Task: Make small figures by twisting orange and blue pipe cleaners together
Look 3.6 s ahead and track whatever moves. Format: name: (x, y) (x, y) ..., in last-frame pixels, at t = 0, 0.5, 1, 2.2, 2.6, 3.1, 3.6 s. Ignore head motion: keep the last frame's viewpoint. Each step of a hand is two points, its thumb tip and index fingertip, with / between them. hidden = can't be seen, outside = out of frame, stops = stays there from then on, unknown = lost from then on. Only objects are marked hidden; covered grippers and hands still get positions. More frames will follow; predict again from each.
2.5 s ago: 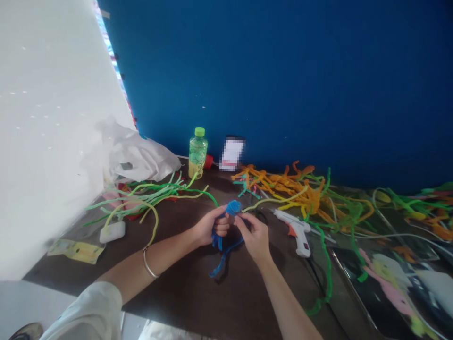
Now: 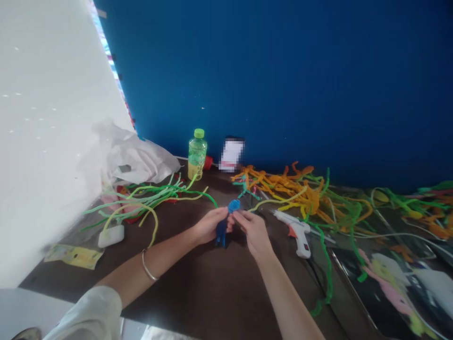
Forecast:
blue pipe cleaner figure: (233, 208) (230, 208) (228, 208) (218, 201) (218, 201) (218, 201) (209, 192)
left hand: (229, 209)/(230, 215) (227, 210)/(225, 214) (225, 208)/(223, 210) (215, 201)/(214, 205) (215, 202)/(214, 205) (215, 202)/(214, 205) (204, 190)/(205, 194)
right hand: (234, 210)/(231, 215) (233, 215)/(231, 216) (237, 216)/(234, 215) (251, 191)/(245, 189) (253, 184)/(253, 189) (239, 182)/(239, 191) (266, 188)/(263, 190)

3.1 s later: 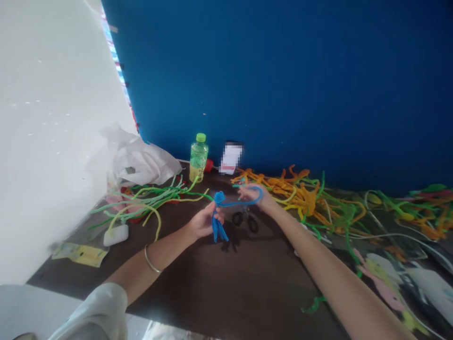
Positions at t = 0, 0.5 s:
blue pipe cleaner figure: (219, 202) (210, 193)
left hand: (217, 202)/(215, 205) (206, 192)/(206, 195)
right hand: (239, 184)/(239, 193) (265, 190)/(262, 192)

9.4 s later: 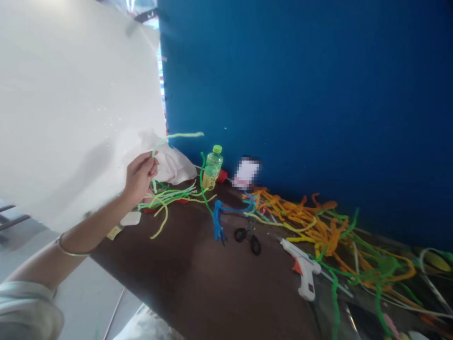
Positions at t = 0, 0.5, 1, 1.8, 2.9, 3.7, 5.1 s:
pale green pipe cleaner: (163, 142) (209, 189) (207, 204) (207, 202) (236, 219) (236, 224) (231, 220)
black-handled scissors: (249, 235) (249, 235) (246, 247) hidden (244, 252) stops
left hand: (156, 160)/(158, 155) (200, 197)/(203, 199) (198, 206)/(202, 208) (199, 205)/(201, 209) (211, 231)/(215, 227) (212, 234)/(215, 237) (211, 241)/(215, 243)

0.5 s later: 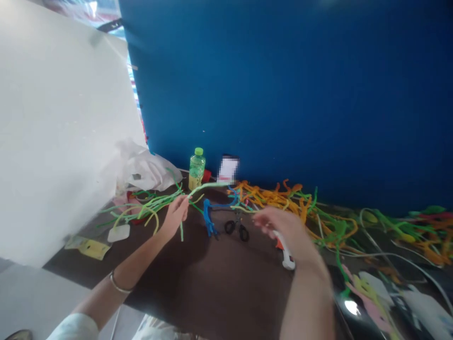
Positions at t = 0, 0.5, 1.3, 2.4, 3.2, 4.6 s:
pale green pipe cleaner: (196, 190) (195, 204) (196, 203) (224, 213) (224, 217) (219, 215)
black-handled scissors: (237, 226) (235, 236) hidden (235, 241) stops
left hand: (188, 199)/(191, 200) (188, 208)/(191, 209) (188, 207)/(191, 210) (203, 229)/(206, 225) (204, 231)/(207, 234) (205, 238)/(208, 239)

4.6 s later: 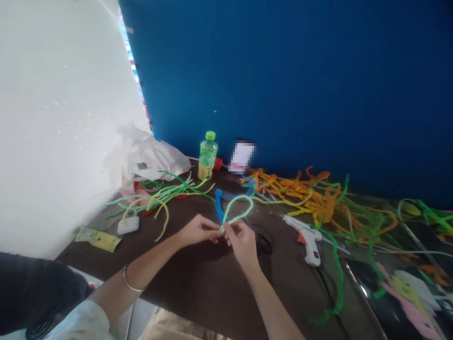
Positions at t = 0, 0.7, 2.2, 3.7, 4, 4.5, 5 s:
pale green pipe cleaner: (237, 209) (231, 218) (227, 201) (229, 201) (227, 199) (229, 205) (232, 204)
black-handled scissors: (260, 240) hidden (265, 225) (250, 207) (247, 208) (247, 203) (253, 204)
left hand: (222, 234)/(224, 234) (204, 216)/(211, 217) (202, 209)/(204, 212) (202, 211)/(206, 211) (201, 208)/(204, 210) (202, 213)/(208, 213) (204, 214)/(208, 214)
right hand: (224, 223)/(227, 229) (255, 213)/(253, 221) (266, 238)/(271, 241) (260, 204)/(245, 219) (253, 207)/(244, 223) (256, 204)/(238, 217) (268, 200)/(239, 212)

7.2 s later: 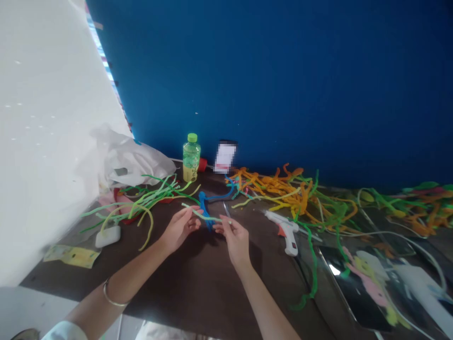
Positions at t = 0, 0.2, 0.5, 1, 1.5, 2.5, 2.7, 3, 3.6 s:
pale green pipe cleaner: (202, 216) (207, 224) stops
left hand: (194, 211)/(202, 211) (202, 221)/(208, 223) (207, 231)/(212, 234) (209, 233)/(212, 241) (206, 229)/(205, 218) (197, 232)/(203, 231) (198, 230)/(202, 230) (197, 227)/(201, 227) (196, 223)/(198, 226)
right hand: (225, 219)/(220, 215) (219, 224)/(214, 217) (214, 227)/(210, 218) (211, 230)/(207, 224) (219, 225)/(216, 223) (220, 226)/(218, 228) (220, 226)/(218, 227) (220, 229)/(216, 231) (222, 228)/(220, 235)

